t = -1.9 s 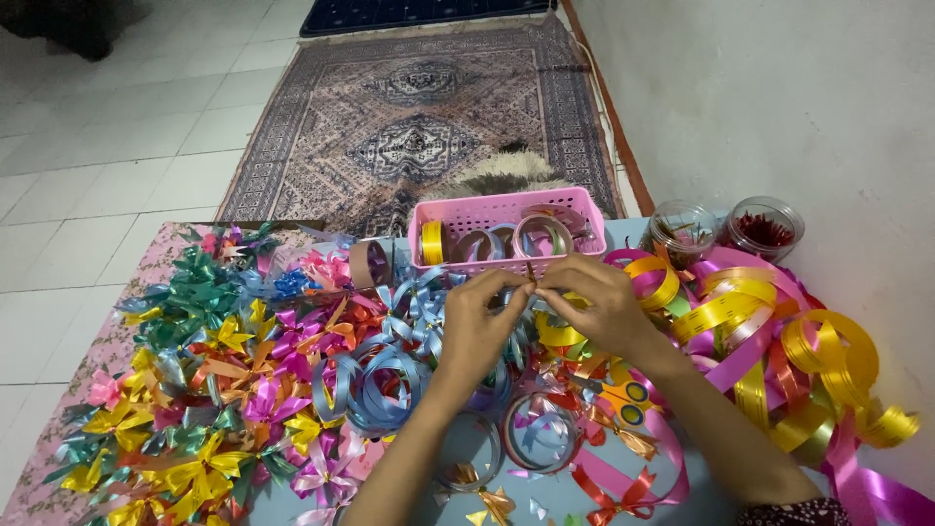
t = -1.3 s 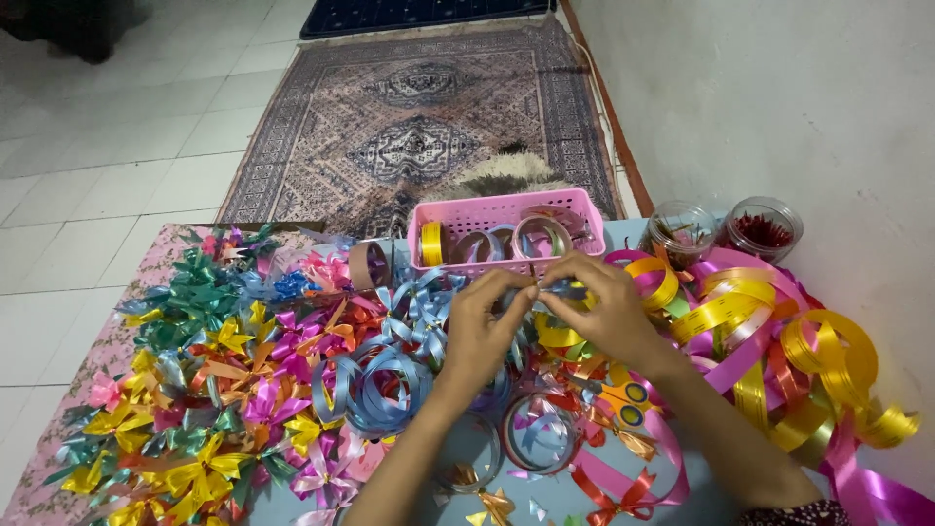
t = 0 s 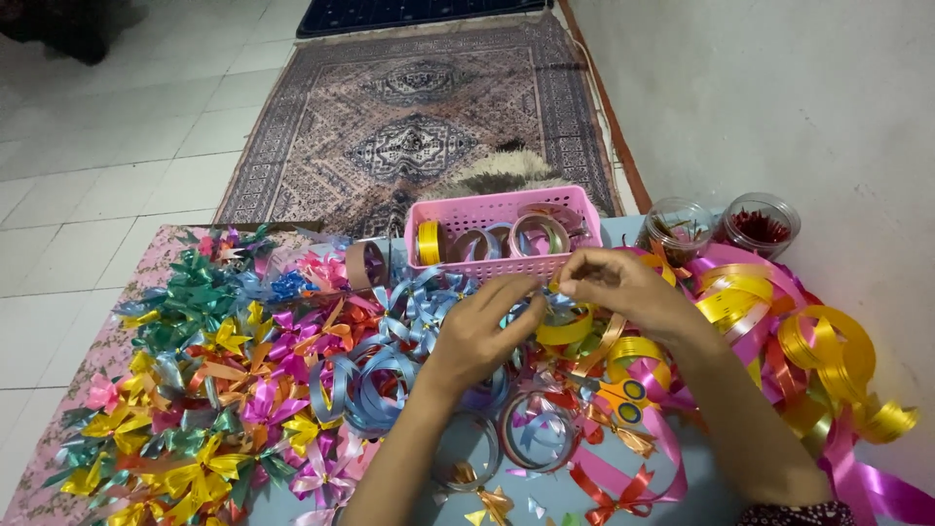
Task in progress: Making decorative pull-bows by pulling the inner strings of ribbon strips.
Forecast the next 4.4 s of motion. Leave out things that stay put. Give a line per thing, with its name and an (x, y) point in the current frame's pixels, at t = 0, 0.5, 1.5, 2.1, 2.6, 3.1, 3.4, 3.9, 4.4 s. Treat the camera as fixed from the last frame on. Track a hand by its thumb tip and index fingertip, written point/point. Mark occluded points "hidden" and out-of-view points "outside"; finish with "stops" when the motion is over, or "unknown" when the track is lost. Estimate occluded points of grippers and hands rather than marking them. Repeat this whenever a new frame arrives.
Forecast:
light blue ribbon bow with gold tie: (554, 300) (555, 304) (532, 304) (526, 298) (544, 292) (540, 289) (542, 290) (556, 300) (563, 312)
left hand: (537, 306)/(544, 300) (540, 303)/(540, 303) (532, 303)/(530, 302) (530, 295)/(532, 292) (544, 295)/(547, 296) (538, 289)/(540, 290) (539, 291)/(544, 294) (551, 307)/(559, 310) (569, 328)/(573, 333)
right hand: (560, 292)/(559, 290) (568, 313)/(567, 309) (558, 319)/(533, 321) (542, 316)/(531, 312) (553, 293)/(546, 286) (550, 285)/(545, 278) (552, 287)/(545, 284) (562, 306)/(548, 298) (570, 328)/(559, 329)

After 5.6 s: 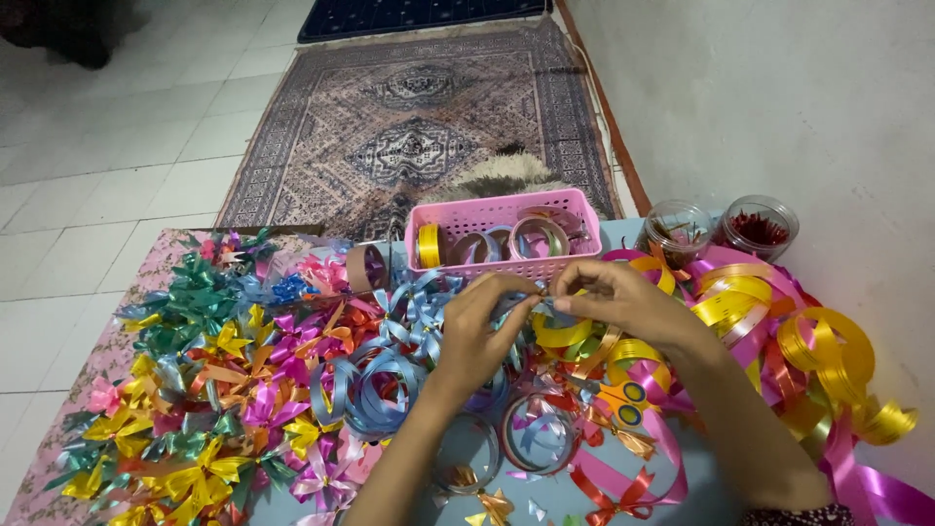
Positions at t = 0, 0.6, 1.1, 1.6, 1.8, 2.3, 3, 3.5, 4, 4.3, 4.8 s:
light blue ribbon bow with gold tie: (544, 295) (535, 293) (526, 286) (528, 285) (530, 288) (530, 289) (538, 292) (536, 292) (539, 287) stops
right hand: (561, 308)/(558, 304) (554, 307)/(554, 298) (546, 296)/(550, 302) (543, 305)/(549, 309) (550, 305)/(554, 308) (551, 301)/(558, 307) (559, 317)/(562, 311) stops

